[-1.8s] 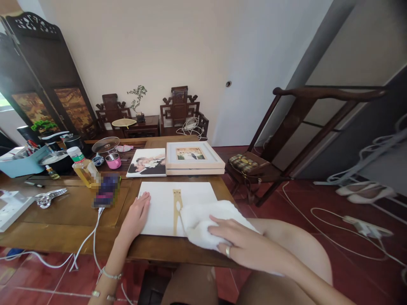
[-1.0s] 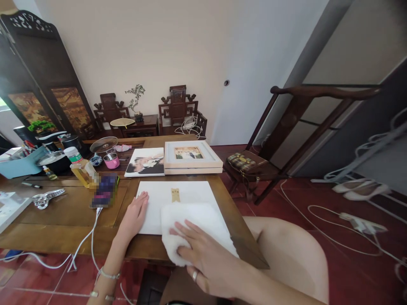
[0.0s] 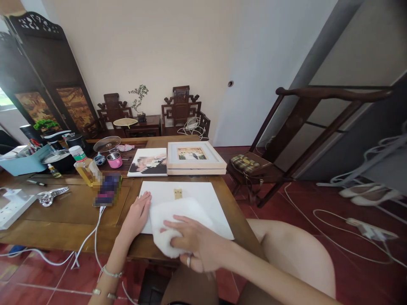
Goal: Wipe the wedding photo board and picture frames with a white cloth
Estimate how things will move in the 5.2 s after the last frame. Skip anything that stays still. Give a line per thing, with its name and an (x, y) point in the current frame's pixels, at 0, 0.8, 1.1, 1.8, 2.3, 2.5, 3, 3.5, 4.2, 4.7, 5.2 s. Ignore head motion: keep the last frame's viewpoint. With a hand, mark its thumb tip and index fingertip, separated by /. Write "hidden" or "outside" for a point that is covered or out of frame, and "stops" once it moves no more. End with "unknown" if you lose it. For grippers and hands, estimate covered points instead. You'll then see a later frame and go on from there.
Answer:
white cloth: (181, 223) (179, 238) (178, 192) (179, 201) (164, 186) (182, 186) (215, 222) (208, 187) (217, 203) (163, 186) (208, 189)
right hand: (182, 260)/(172, 254) (167, 281)/(156, 268) (169, 210)/(164, 205) (176, 215)/(172, 216) (157, 190)/(154, 191) (177, 191)/(171, 189) (222, 247)/(210, 242) (202, 197)/(196, 192) (213, 204)/(202, 199) (148, 182)/(149, 180) (201, 192)/(194, 191)

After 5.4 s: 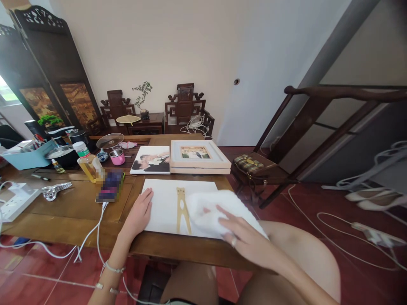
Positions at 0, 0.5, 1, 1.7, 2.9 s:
white cloth: (223, 214) (203, 191) (198, 226) (182, 206) (226, 207)
left hand: (151, 202)/(155, 192) (151, 202)/(156, 192) (151, 203)/(156, 192) (150, 203)/(156, 192) (140, 192)/(141, 187)
right hand: (223, 234)/(213, 229) (195, 194)/(188, 189) (207, 261)/(191, 263) (170, 231)/(163, 227) (223, 220)/(221, 224)

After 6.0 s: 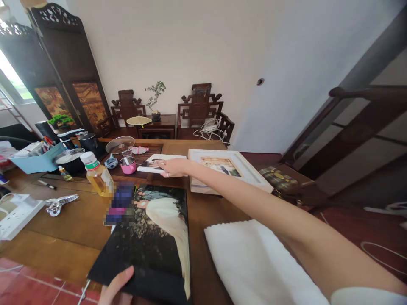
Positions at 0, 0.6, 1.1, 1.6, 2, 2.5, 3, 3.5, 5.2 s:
white cloth: (258, 267) (258, 267) (258, 267) (258, 267) (258, 267) (258, 267) (258, 267) (258, 267) (333, 231)
dark wedding photo board with white back and gold stand: (151, 236) (157, 185) (163, 175) (165, 175) (166, 174) (164, 186) stops
wooden picture frame with golden-toned wedding photo: (222, 168) (222, 168) (222, 168) (222, 168) (222, 168) (222, 168) (221, 166) (223, 165) (215, 280)
left hand: (131, 266)/(127, 248) (154, 199)/(145, 199) (167, 188)/(159, 187) (161, 177)/(166, 181) (164, 177)/(166, 181) (163, 179)/(164, 184) (179, 174)/(176, 191) (195, 169)/(189, 170) (167, 275)/(165, 261)
right hand: (162, 175)/(153, 167) (163, 164)/(164, 162) (164, 183)/(160, 175) (166, 182)/(159, 175) (173, 182)/(167, 176) unknown

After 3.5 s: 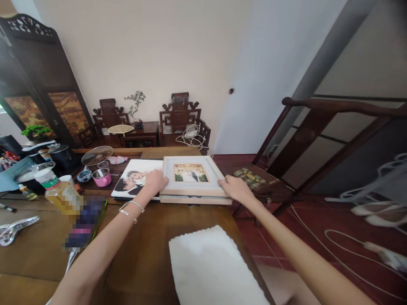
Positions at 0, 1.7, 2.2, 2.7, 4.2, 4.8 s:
white cloth: (212, 270) (270, 234) (222, 232) (217, 232) (213, 217) outside
wooden picture frame with golden-toned wedding photo: (191, 174) (172, 298) (177, 266) (178, 272) (183, 259) (182, 258)
left hand: (167, 178)/(163, 179) (117, 304)/(124, 284) (139, 263)/(139, 256) (135, 267)/(145, 234) (139, 259)/(155, 238) (144, 256)/(154, 237)
right hand: (220, 180)/(224, 185) (281, 275)/(274, 270) (240, 264)/(207, 246) (231, 270)/(197, 252) (214, 243)/(192, 224) outside

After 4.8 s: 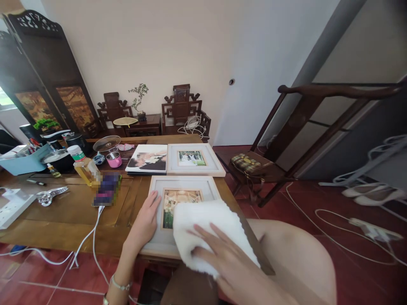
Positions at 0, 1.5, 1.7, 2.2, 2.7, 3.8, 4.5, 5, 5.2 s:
white cloth: (210, 234) (212, 218) (213, 244) (201, 184) (197, 211) (186, 190) (244, 224) (171, 177) (182, 179)
left hand: (155, 210)/(163, 197) (155, 209)/(163, 195) (154, 210)/(162, 196) (153, 210)/(162, 195) (154, 211)/(163, 196) (158, 205)/(158, 190) (154, 210)/(163, 195) stops
right hand: (232, 275)/(192, 257) (224, 251)/(188, 236) (238, 287)/(189, 271) (202, 203)/(182, 195) (206, 237)/(176, 223) (184, 212)/(166, 201) (259, 261)/(226, 257) (177, 192)/(159, 186) (182, 193)/(168, 191)

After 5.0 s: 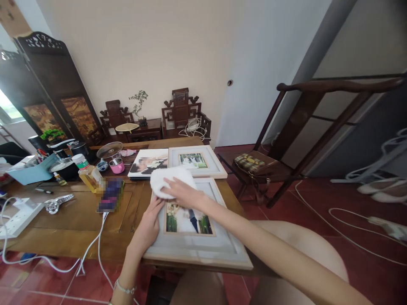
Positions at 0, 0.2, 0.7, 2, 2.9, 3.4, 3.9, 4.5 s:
white cloth: (172, 181) (183, 183) (234, 208) (224, 207) (219, 216) (215, 206) (210, 204) (219, 245)
right hand: (178, 196)/(161, 191) (184, 197)/(170, 195) (242, 233)/(214, 225) (233, 229)/(204, 221) (229, 245)/(197, 228) (222, 230)/(195, 218) (221, 227)/(192, 216) (240, 283)/(198, 275)

